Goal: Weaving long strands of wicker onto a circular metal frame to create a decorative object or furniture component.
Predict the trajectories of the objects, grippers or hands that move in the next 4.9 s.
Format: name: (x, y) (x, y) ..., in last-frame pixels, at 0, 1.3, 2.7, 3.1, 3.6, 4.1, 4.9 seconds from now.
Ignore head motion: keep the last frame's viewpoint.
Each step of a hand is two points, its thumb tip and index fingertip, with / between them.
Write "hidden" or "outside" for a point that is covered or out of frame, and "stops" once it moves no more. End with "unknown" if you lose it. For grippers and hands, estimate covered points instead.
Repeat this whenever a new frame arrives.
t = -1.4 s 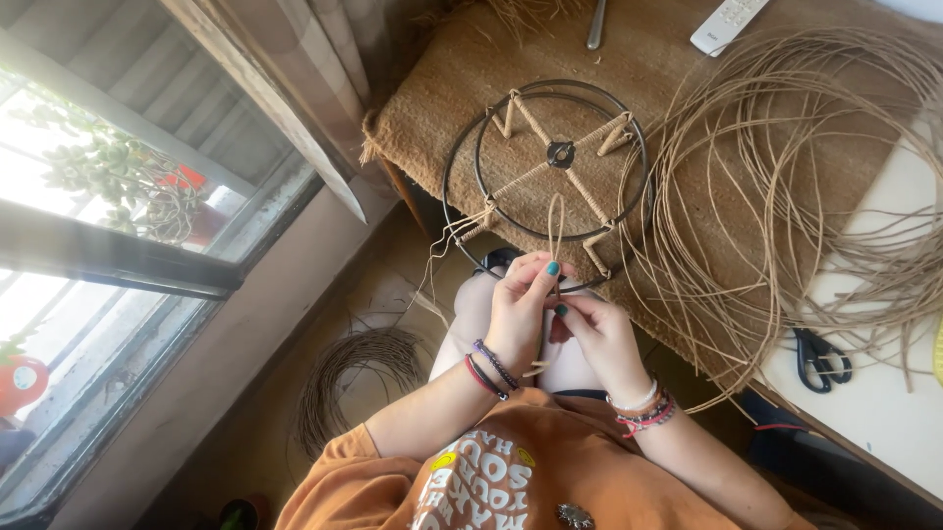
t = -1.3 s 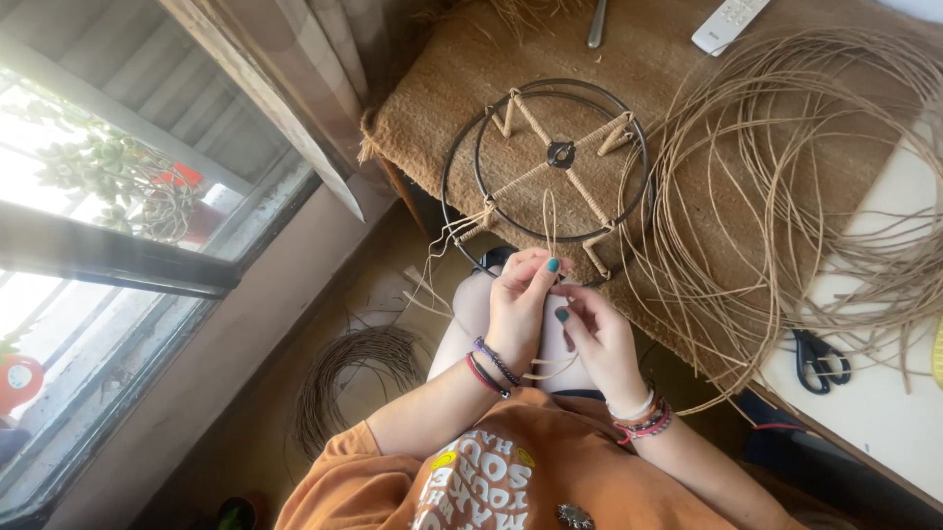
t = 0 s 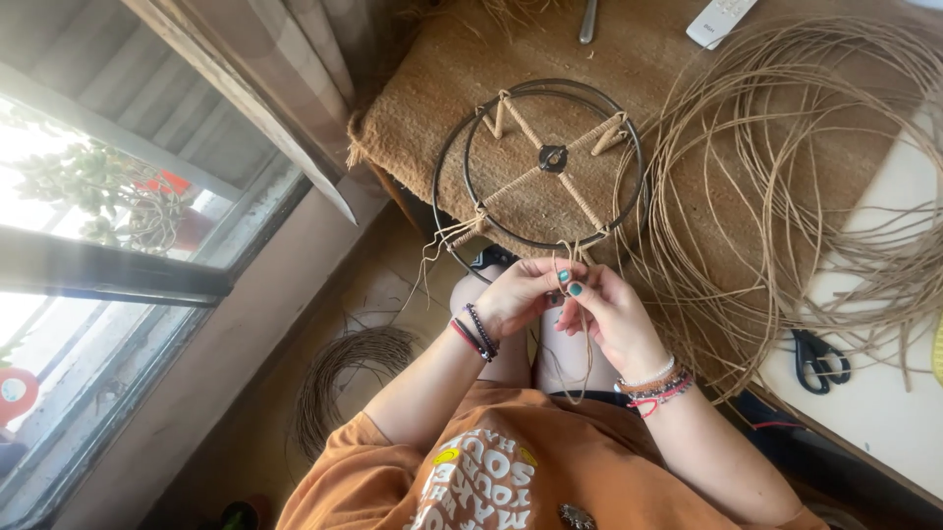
long tan wicker strand: (573, 291) (589, 278) (526, 279) (514, 278) (514, 283) (520, 286) (512, 286)
left hand: (570, 269)/(582, 266) (559, 252)/(557, 254) (522, 267)/(532, 271) (511, 287)/(530, 282) (507, 296)/(527, 301) (517, 297)/(539, 293) (509, 297)/(526, 296)
right hand: (575, 283)/(580, 282) (589, 321)/(575, 321) (540, 208)/(531, 192) (530, 189)/(532, 176) (531, 235)/(533, 234) (510, 265)/(527, 225) (532, 239)/(524, 227)

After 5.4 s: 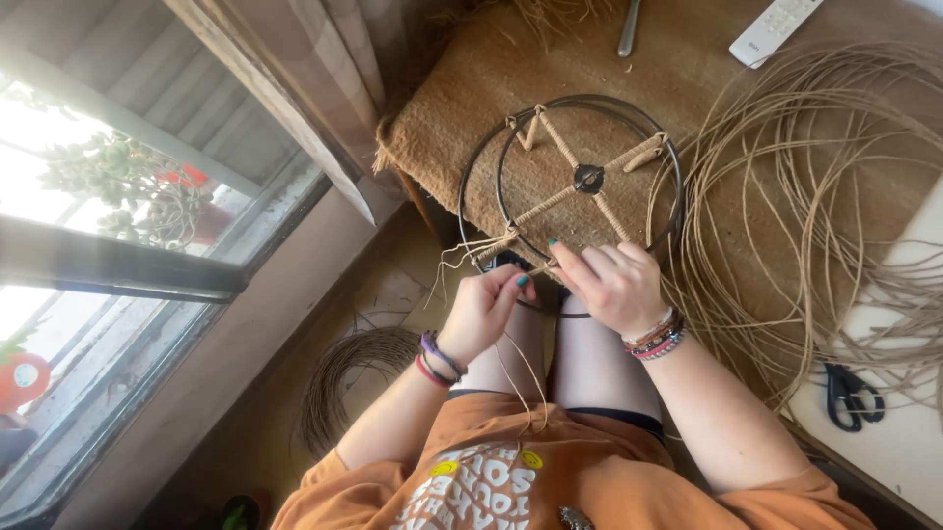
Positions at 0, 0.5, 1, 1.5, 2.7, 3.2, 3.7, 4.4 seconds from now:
long tan wicker strand: (520, 284) (516, 275) (507, 274) (467, 271) (430, 264) (457, 311) stops
long tan wicker strand: hidden hidden hidden hidden hidden hidden (777, 307) (699, 405)
left hand: (522, 278)/(533, 297) (520, 263)/(532, 282) (520, 259)/(529, 275) (498, 241)/(503, 255) (470, 232)/(468, 256) (571, 282)/(574, 282) (689, 342)/(708, 335) (616, 311)/(644, 326)
right hand: (558, 267)/(555, 243) (578, 260)/(555, 245) (566, 252)/(546, 240) (571, 258)/(539, 223) (570, 260)/(536, 236) (732, 328)/(735, 300) (792, 301)/(778, 298) (862, 338)/(873, 299)

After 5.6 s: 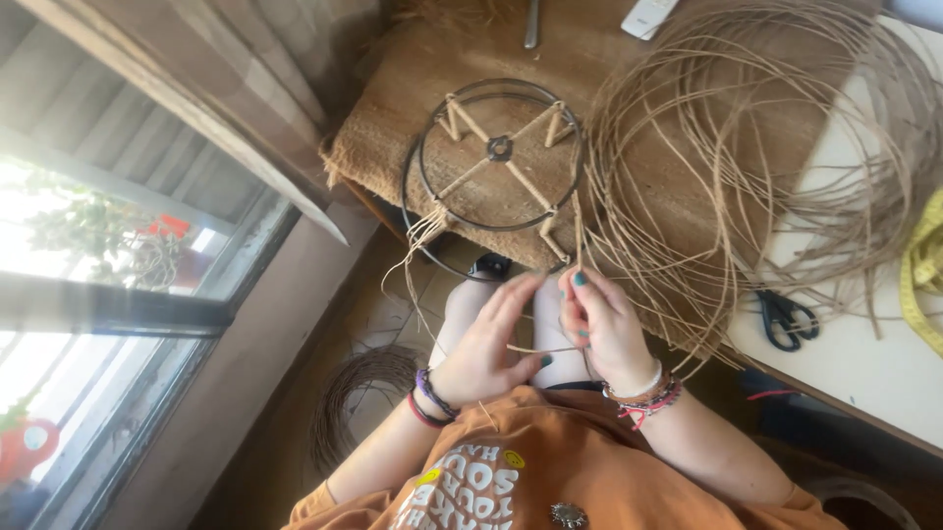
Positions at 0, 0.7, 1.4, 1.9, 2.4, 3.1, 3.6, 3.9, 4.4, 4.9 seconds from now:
long tan wicker strand: (560, 349) (485, 322) (516, 355) (484, 302) (529, 335) (510, 312) (528, 305) (503, 257) (537, 283) (546, 283)
left hand: (544, 359)/(542, 279) (461, 263)/(485, 262) (518, 276)/(538, 278) (338, 247)/(356, 235) (538, 338)/(532, 319) (513, 346)/(506, 271) (510, 333)/(513, 315) (499, 268)/(514, 274) (507, 247)/(516, 228) (509, 243)/(526, 251)
right hand: (579, 273)/(566, 296) (543, 291)/(529, 294) (523, 307)/(520, 327) (576, 314)/(566, 315) (547, 327)/(558, 346) (566, 303)/(566, 314) (549, 291)/(547, 303) (541, 296)/(524, 278) (540, 299)/(530, 316) (543, 277)/(530, 272)

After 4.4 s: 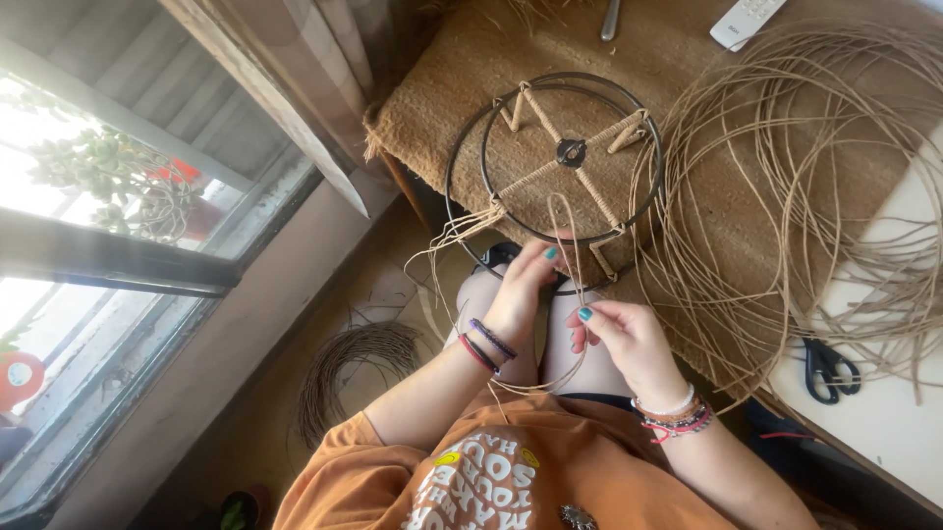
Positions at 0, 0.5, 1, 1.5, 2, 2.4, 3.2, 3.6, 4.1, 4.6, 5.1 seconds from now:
circular metal frame with wrapped spokes: (570, 153) (570, 153) (570, 153) (570, 153) (570, 153) (562, 152) (554, 151) (551, 138) (546, 130) (549, 138) (554, 148)
long tan wicker strand: (581, 294) (588, 295) (576, 284) (562, 252) (565, 305) (569, 301) (524, 267) (498, 267) (497, 274) (505, 270) (504, 258)
left hand: (555, 253)/(566, 233) (553, 248)/(570, 259) (575, 261)/(570, 262) (564, 251)/(562, 253) (555, 243)/(550, 249) (555, 246)/(552, 247) (531, 254)/(539, 255) (492, 272)/(512, 271) (490, 284)/(509, 285) (509, 275)/(525, 256) (503, 253)/(521, 263)
right hand: (582, 312)/(568, 327) (589, 289)/(575, 281) (577, 282)/(579, 261) (565, 277)/(564, 272) (601, 362)/(574, 362) (596, 304)/(547, 302) (561, 237)/(542, 229) (541, 205)/(546, 206) (510, 226)/(549, 227) (531, 224)/(530, 211) (527, 227)/(525, 208)

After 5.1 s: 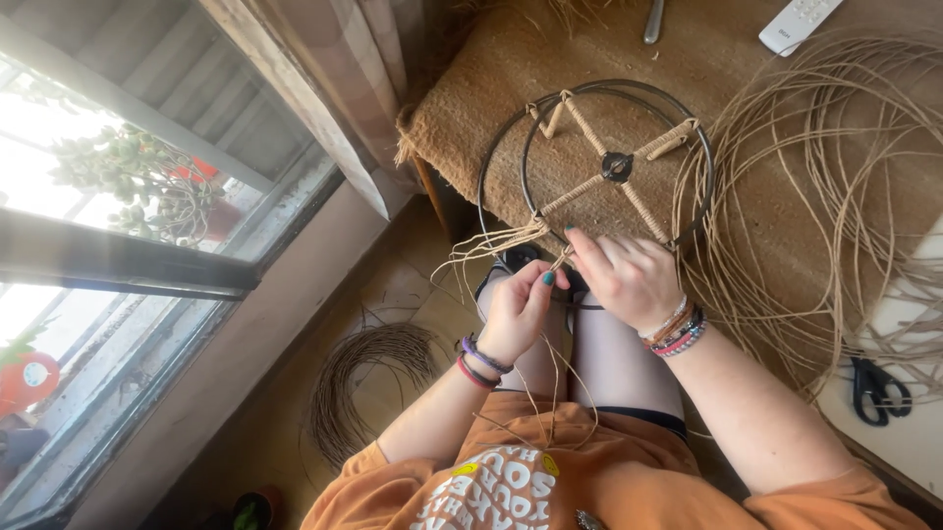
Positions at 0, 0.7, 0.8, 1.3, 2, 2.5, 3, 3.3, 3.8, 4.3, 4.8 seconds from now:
circular metal frame with wrapped spokes: (616, 168) (616, 160) (613, 162) (615, 158) (612, 160) (609, 163) (592, 163) stops
long tan wicker strand: (550, 280) (551, 276) (548, 275) (516, 284) (519, 274) (491, 273) (486, 255) hidden hidden hidden hidden
long tan wicker strand: hidden hidden hidden hidden hidden hidden hidden hidden (863, 314) (759, 321) (695, 379)
left hand: (548, 275)/(567, 286) (549, 272)/(571, 278) (548, 271)/(570, 282) (540, 235)/(550, 249) (542, 233)/(532, 262) (533, 235)/(520, 261) (499, 257)/(498, 250) (566, 291)/(582, 274) (750, 360)/(791, 345) (673, 229)/(695, 226) (539, 283)/(558, 304)
right hand: (578, 249)/(575, 228) (574, 243)/(575, 236) (580, 247)/(578, 238) (588, 245)/(556, 222) (582, 251)/(550, 223) (585, 251)/(542, 220) (630, 284)/(616, 254) (845, 318)/(856, 298) (851, 345)/(875, 320) (861, 374)/(841, 351) (905, 378)/(900, 354)

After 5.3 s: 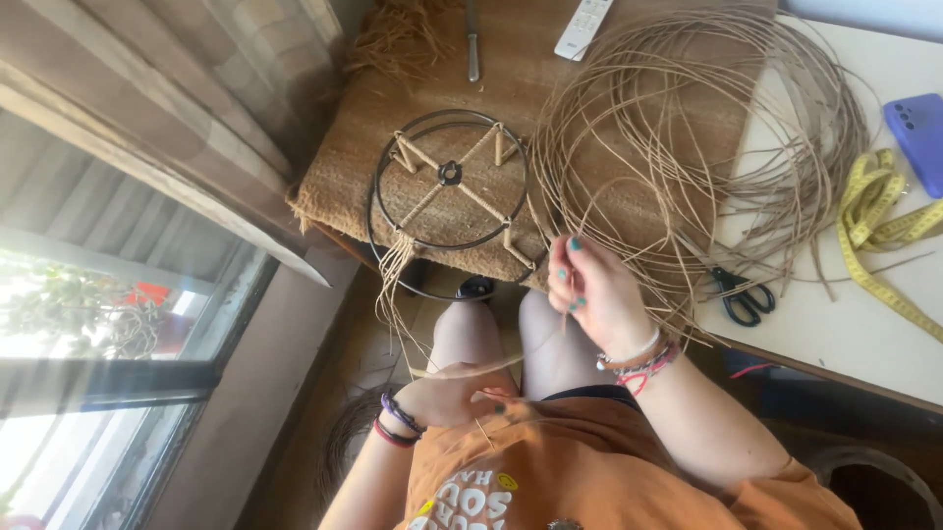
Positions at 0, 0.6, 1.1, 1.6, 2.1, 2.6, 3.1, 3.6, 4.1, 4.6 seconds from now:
long tan wicker strand: (530, 353) (499, 340) (490, 305) (501, 286) (513, 345) (501, 336) (506, 298) (474, 309) (513, 334) (477, 331)
left hand: (497, 409)/(506, 395) (441, 267)/(463, 248) (541, 312)/(552, 340) (493, 287)/(507, 277) (495, 274)/(498, 268) (501, 271)/(509, 272) (497, 267)/(508, 269) (326, 260)/(340, 253) (510, 326)/(497, 290) (384, 348)/(398, 343)
right hand: (570, 237)/(554, 253) (495, 336)/(504, 353) (510, 264)/(484, 261) (507, 282)/(493, 283) (512, 307)/(505, 316) (509, 312)/(500, 313) (518, 302)/(505, 304) (556, 329)/(547, 331) (531, 335)/(539, 352) (568, 309)/(569, 328)

